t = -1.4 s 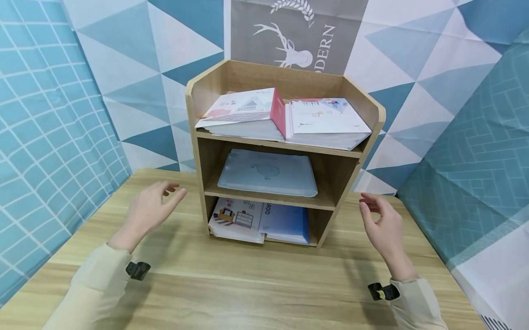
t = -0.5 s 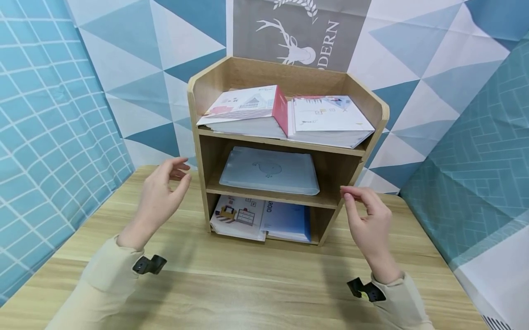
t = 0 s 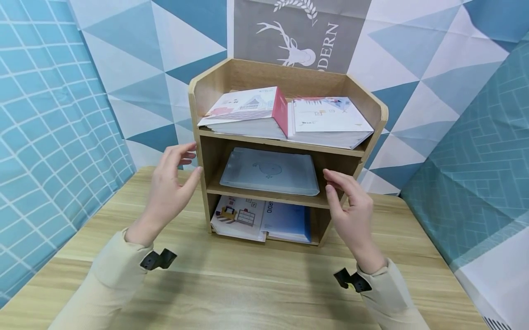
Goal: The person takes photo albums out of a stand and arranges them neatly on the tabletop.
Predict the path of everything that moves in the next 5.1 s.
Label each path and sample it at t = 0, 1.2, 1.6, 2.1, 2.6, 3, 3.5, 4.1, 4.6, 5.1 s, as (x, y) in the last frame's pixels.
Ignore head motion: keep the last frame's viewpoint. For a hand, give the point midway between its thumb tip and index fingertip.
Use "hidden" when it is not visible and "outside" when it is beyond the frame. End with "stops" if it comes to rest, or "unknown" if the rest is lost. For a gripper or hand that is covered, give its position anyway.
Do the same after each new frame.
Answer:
photo album with crib and pink armchair cover: (246, 110) (246, 110) (246, 110) (244, 112) (242, 116) (244, 116) (243, 118) (243, 118) (244, 120) (248, 124)
left hand: (192, 155) (200, 138) (199, 137) (192, 136) (187, 132) (188, 132) (188, 135) (191, 139) (196, 154) (201, 163)
right hand: (323, 179) (289, 143) (281, 140) (280, 139) (280, 137) (275, 134) (276, 132) (273, 136) (277, 143) (280, 155)

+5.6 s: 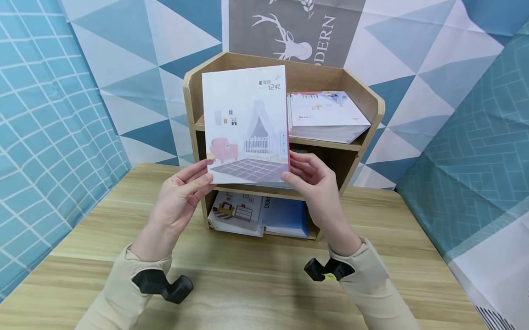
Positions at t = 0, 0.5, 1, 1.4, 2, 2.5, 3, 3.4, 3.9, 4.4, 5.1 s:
photo album with crib and pink armchair cover: (247, 126) (257, 136) (277, 145) (295, 153) (318, 164) (335, 175) (351, 183) (360, 187) (373, 190) (383, 192) (390, 195)
left hand: (203, 168) (213, 176) (227, 185) (240, 192) (260, 201) (274, 210) (289, 216) (299, 217) (310, 218) (319, 218) (332, 220)
right hand: (282, 163) (292, 176) (308, 190) (321, 199) (341, 202) (353, 207) (366, 214) (375, 215) (382, 220) (389, 223) (393, 223)

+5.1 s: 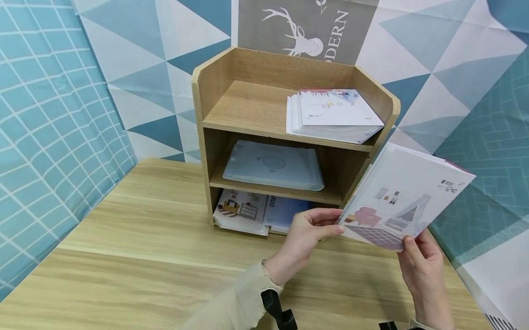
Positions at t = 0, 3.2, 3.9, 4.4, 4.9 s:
photo album with crib and pink armchair cover: (402, 198) (372, 208) (365, 212) (362, 216) (357, 218)
left hand: (340, 222) (342, 231) (339, 238) (338, 242) (334, 241)
right hand: (405, 227) (390, 232) (385, 230) (382, 230) (377, 231)

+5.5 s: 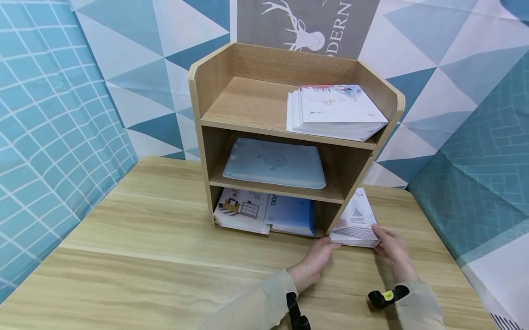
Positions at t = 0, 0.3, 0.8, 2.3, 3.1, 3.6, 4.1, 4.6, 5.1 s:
left hand: (334, 243) (335, 243) (334, 243) (330, 211) (318, 172) (300, 142) (301, 129) (300, 131) (292, 131)
right hand: (374, 230) (374, 229) (372, 227) (390, 180) (382, 158) (378, 148) (378, 141) (379, 133) (378, 131)

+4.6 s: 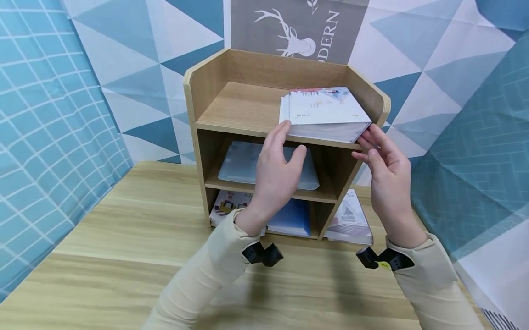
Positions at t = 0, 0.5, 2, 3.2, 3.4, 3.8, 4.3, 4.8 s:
photo album with blue teepee cover: (325, 111) (325, 113) (328, 112) (332, 114) (334, 117) (331, 127) (328, 137) (331, 142)
left hand: (292, 132) (284, 132) (291, 142) (280, 150) (280, 153) (280, 165) (279, 175) (278, 179)
right hand: (367, 134) (366, 131) (374, 137) (366, 163) (364, 169) (360, 172) (356, 178) (356, 186)

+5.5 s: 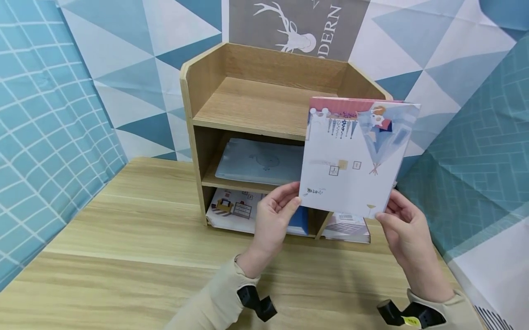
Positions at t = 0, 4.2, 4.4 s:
photo album with blue teepee cover: (355, 158) (395, 212) (397, 213)
left hand: (297, 192) (370, 248) (371, 248)
right hand: (375, 201) (430, 243) (431, 243)

